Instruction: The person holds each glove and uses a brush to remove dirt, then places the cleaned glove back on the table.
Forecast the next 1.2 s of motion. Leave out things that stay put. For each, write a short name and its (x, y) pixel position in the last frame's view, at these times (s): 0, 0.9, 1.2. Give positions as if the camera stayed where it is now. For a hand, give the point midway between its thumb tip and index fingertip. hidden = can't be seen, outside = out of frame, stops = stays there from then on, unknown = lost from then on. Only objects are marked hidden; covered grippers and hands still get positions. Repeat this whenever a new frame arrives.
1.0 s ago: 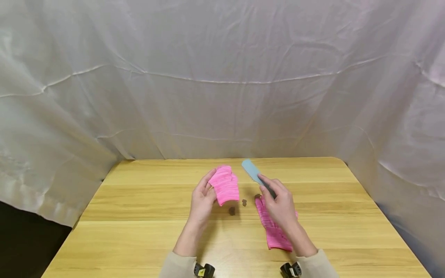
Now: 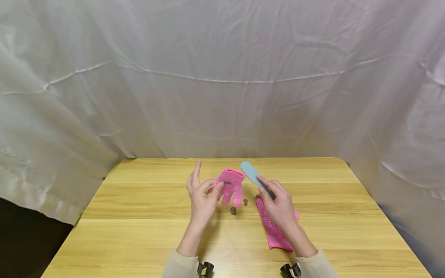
left hand: (224, 186) (219, 176) (223, 180)

